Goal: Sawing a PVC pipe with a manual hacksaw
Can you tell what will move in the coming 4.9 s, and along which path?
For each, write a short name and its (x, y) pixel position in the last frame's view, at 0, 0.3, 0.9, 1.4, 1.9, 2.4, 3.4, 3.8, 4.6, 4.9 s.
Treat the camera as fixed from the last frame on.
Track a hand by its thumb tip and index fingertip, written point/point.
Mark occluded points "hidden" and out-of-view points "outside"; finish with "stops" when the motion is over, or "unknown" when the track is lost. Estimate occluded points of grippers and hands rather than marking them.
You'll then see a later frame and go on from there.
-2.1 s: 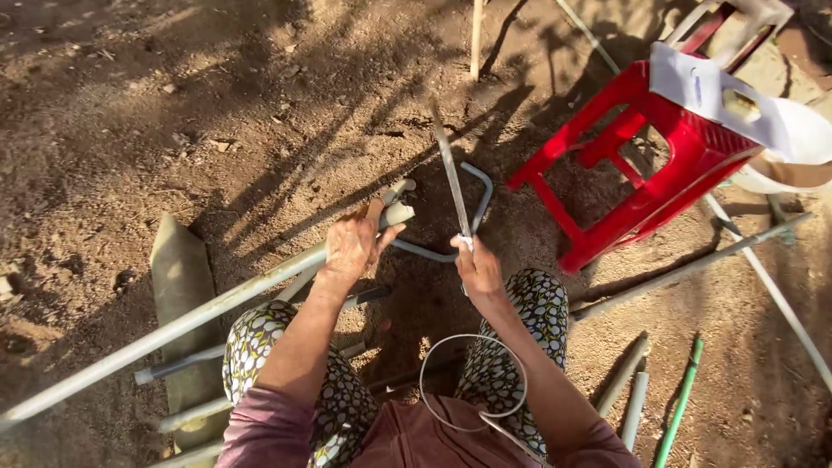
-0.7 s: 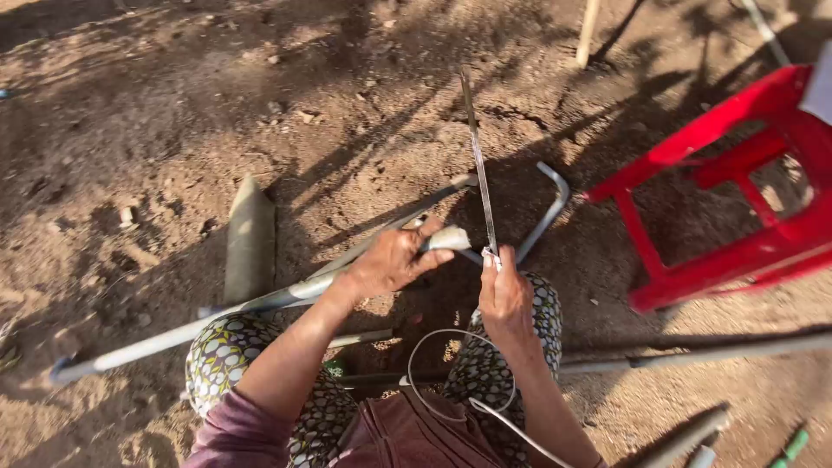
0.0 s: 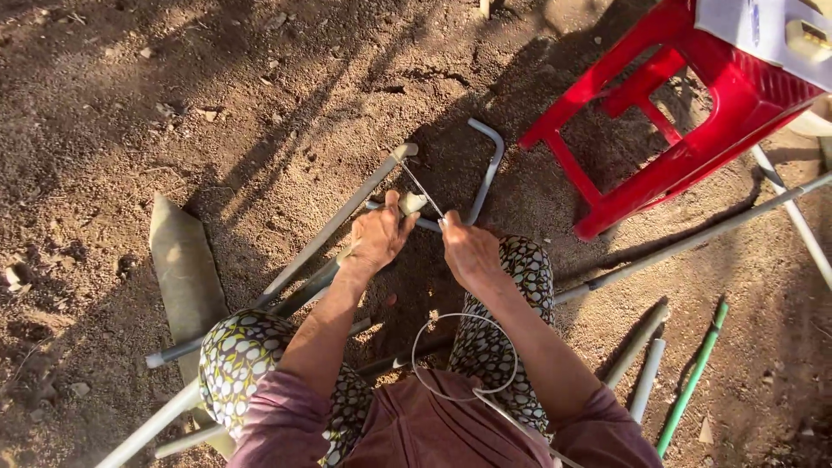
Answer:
long grey PVC pipe with end fitting: (296, 299) (297, 302) (295, 303) (290, 299) (276, 290) (274, 303) (262, 305) (257, 310) (254, 317) (252, 319)
hacksaw blade: (421, 189) (424, 191) (425, 191) (419, 191) (404, 199) (384, 193) (379, 190) (381, 201) (374, 187) (375, 189)
left hand: (415, 215)/(392, 206) (421, 219)/(397, 200) (417, 218)/(398, 203) (407, 216)/(390, 196) (382, 207)/(361, 194) (377, 214)/(362, 216) (364, 218)/(353, 209) (367, 219)/(353, 210) (372, 220)/(354, 220) (371, 220)/(356, 220)
right hand: (446, 228)/(448, 225) (451, 229)/(452, 225) (450, 227)/(451, 227) (443, 229)/(441, 226) (431, 230)/(426, 230) (412, 225)/(412, 223) (410, 232)/(411, 230) (409, 232)/(412, 232) (403, 222)/(404, 220) (402, 224)/(403, 226)

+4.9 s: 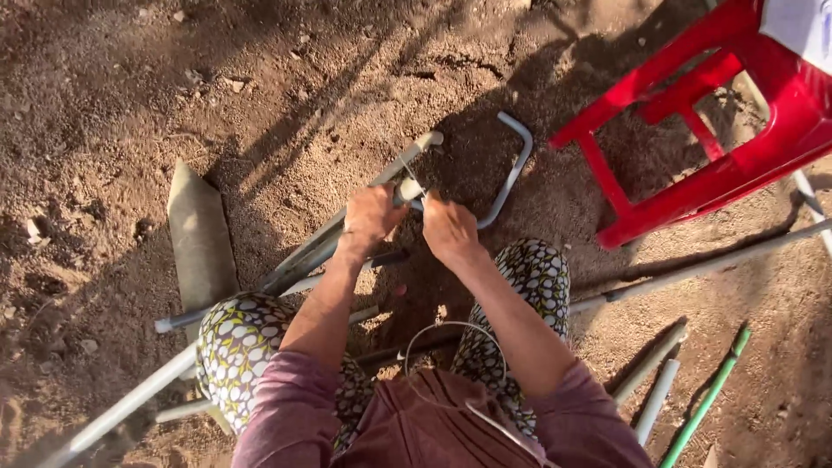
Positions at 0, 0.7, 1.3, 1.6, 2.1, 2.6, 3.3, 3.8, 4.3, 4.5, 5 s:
long grey PVC pipe with end fitting: (273, 286) (277, 276) (255, 281) (253, 285) (246, 284) (243, 283) (231, 286) (220, 282) (238, 289) (235, 294) (246, 292)
hacksaw blade: (410, 170) (412, 173) (406, 179) (399, 181) (399, 185) (401, 189) (400, 193) (396, 185) (399, 187) (395, 184) (400, 191)
left hand: (400, 202)/(385, 200) (400, 205)/(387, 198) (384, 196)/(374, 187) (379, 193)/(365, 189) (372, 194)/(361, 193) (378, 204)/(366, 194) (370, 191)/(356, 193) (366, 183)/(346, 176) (375, 199)/(364, 191) (376, 199)/(361, 187) (373, 201)/(361, 194)
right hand: (432, 210)/(433, 211) (432, 215)/(432, 207) (434, 216)/(434, 217) (428, 221)/(427, 220) (422, 215)/(421, 214) (421, 222)/(421, 225) (430, 228)/(427, 228) (424, 236)/(423, 236) (425, 224)/(425, 229) (421, 220)/(421, 223) (419, 222)/(420, 222)

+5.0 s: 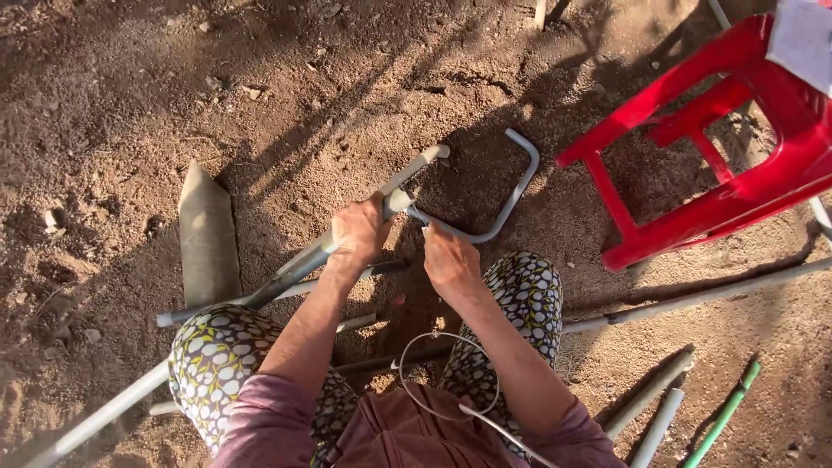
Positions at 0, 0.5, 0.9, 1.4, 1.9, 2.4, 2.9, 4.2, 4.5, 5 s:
long grey PVC pipe with end fitting: (257, 299) (233, 304) (253, 297) (255, 299) (245, 290) (257, 293) (250, 294) (220, 301) (215, 301) (213, 306)
hacksaw blade: (412, 204) (401, 206) (409, 199) (404, 189) (410, 192) (414, 184) (410, 195) (402, 194) (404, 185) (398, 187)
left hand: (385, 213)/(374, 207) (364, 202)/(358, 205) (383, 213)/(370, 208) (387, 215)/(375, 214) (386, 205)/(369, 211) (391, 207)/(378, 202) (381, 203)/(368, 201) (373, 196)/(361, 190) (370, 197)/(356, 182) (367, 194)/(356, 184)
right hand: (430, 236)/(431, 235) (429, 233)/(429, 234) (428, 230)/(433, 231) (422, 215)/(422, 222) (426, 224)/(426, 229) (426, 212)/(425, 215) (431, 225)/(427, 223) (425, 226)/(425, 225) (422, 216)/(419, 217) (425, 219)/(419, 213)

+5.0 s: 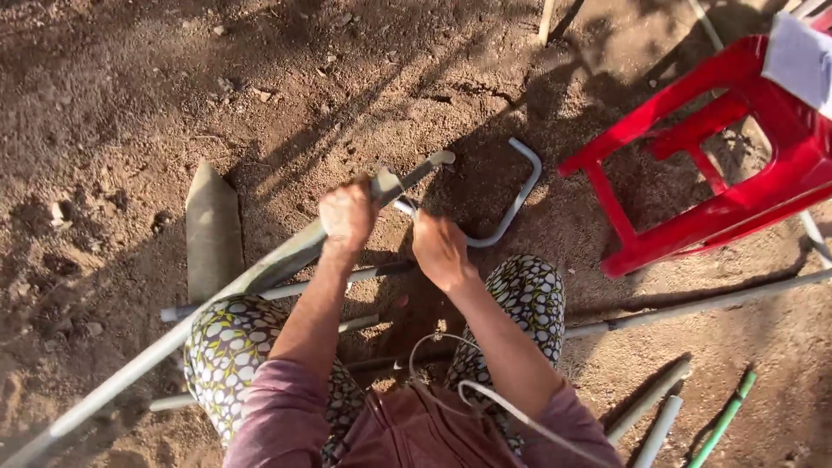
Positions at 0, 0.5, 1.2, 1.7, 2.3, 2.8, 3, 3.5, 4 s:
long grey PVC pipe with end fitting: (218, 300) (222, 302) (233, 302) (234, 301) (226, 303) (245, 298) (234, 291) (209, 307) (198, 316)
hacksaw blade: (400, 189) (400, 184) (402, 188) (402, 189) (396, 205) (399, 196) (400, 201) (390, 195) (390, 202)
left hand: (371, 195)/(360, 186) (377, 195)/(365, 191) (381, 205)/(364, 199) (378, 208)/(367, 204) (371, 222)/(357, 215) (385, 222)/(368, 213) (382, 218)/(365, 212) (363, 203)/(351, 201) (349, 199)/(344, 198)
right hand: (426, 220)/(420, 214) (421, 216)/(415, 209) (419, 214)/(414, 212) (422, 215)/(415, 217) (420, 255)/(422, 243) (415, 224)/(408, 225) (417, 238)/(418, 219) (414, 228)/(412, 228) (414, 238)/(415, 233)

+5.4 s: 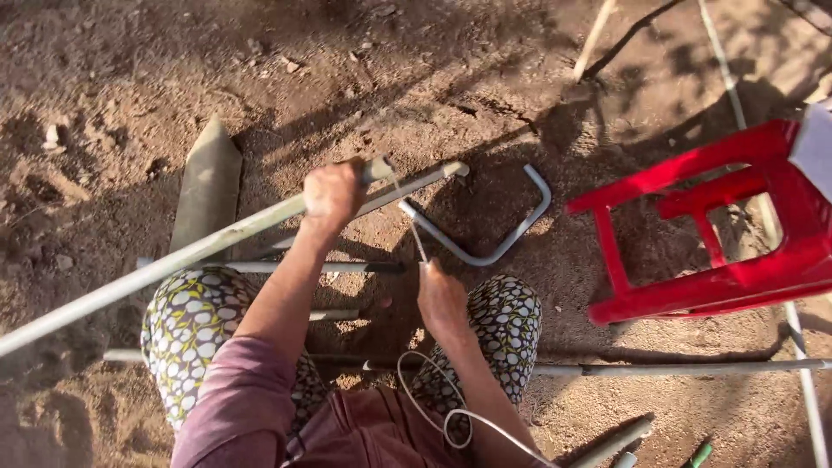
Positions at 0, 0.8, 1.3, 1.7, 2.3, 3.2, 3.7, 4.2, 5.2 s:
long grey PVC pipe with end fitting: (195, 252) (187, 268) (179, 265) (183, 270) (170, 258) (193, 256) (187, 273) (183, 263) (152, 275)
hacksaw blade: (408, 217) (397, 201) (405, 213) (401, 204) (392, 188) (394, 183) (393, 186) (389, 187) (384, 182)
left hand: (358, 179)/(341, 176) (354, 191)/(348, 184) (355, 188)/(343, 177) (364, 190)/(354, 179) (354, 183)/(341, 172) (355, 186)/(351, 189) (364, 197)/(351, 188) (354, 198)/(344, 188) (351, 199)/(345, 180)
right hand: (424, 268)/(424, 270) (410, 229)/(406, 225) (410, 250)/(411, 249) (409, 243)/(410, 242) (404, 228)/(404, 227) (403, 216)/(403, 224) (391, 205)/(394, 207) (393, 218)/(393, 217) (387, 200)/(385, 200)

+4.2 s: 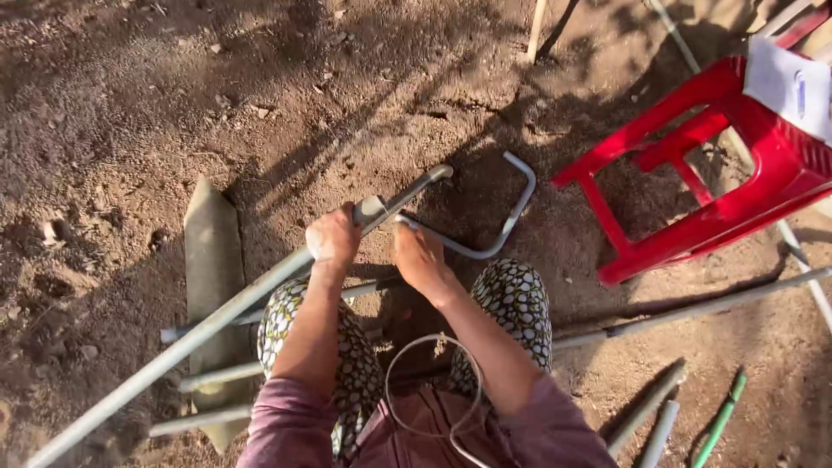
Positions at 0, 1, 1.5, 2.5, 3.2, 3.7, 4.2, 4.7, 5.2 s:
long grey PVC pipe with end fitting: (211, 325) (184, 343) (173, 337) (192, 334) (182, 335) (172, 335) (185, 348) (180, 337) (184, 336)
hacksaw blade: (387, 209) (383, 206) (380, 206) (380, 208) (377, 211) (376, 222) (375, 218) (378, 218) (377, 228)
left hand: (357, 227)/(345, 219) (354, 228)/(345, 212) (342, 221)/(336, 210) (350, 233)/(341, 217) (348, 238)/(340, 218) (342, 232)/(334, 218) (346, 235)/(333, 227) (345, 231)/(341, 225) (333, 223)/(332, 221)
right hand: (398, 237)/(397, 237) (389, 222)/(387, 223) (392, 228)/(389, 225) (393, 231)/(390, 236) (390, 231)/(387, 234) (391, 248)/(389, 249) (389, 240)/(386, 244) (392, 246)/(390, 241) (401, 260)/(401, 256)

